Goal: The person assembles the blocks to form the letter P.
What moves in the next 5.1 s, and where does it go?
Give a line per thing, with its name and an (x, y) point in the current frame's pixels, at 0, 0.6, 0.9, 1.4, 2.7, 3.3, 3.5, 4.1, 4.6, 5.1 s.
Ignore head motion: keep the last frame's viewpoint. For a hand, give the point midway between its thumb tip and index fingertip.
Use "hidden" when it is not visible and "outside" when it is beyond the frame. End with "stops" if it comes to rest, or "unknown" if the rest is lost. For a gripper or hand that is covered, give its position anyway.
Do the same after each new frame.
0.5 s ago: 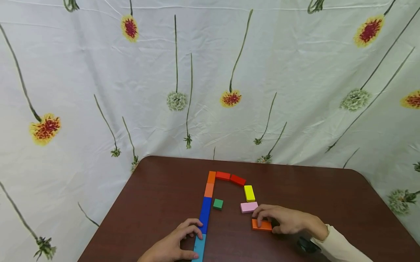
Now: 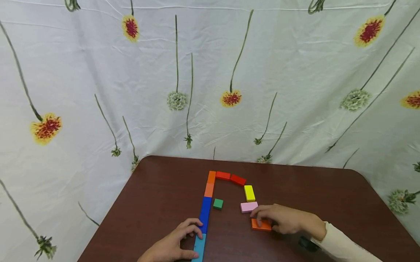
orange rectangular block: (261, 225) (260, 225) (259, 225) (250, 221) (232, 208) stops
right hand: (258, 226) (252, 229) (253, 227) (241, 223) (222, 210) (221, 206) (221, 207) (225, 209) (227, 207) (231, 207)

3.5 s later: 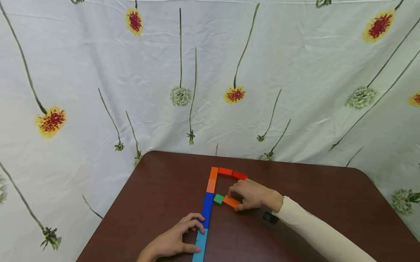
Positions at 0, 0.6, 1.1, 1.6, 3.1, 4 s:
right hand: (223, 203) (226, 205) (229, 203) (233, 203) (221, 203) unknown

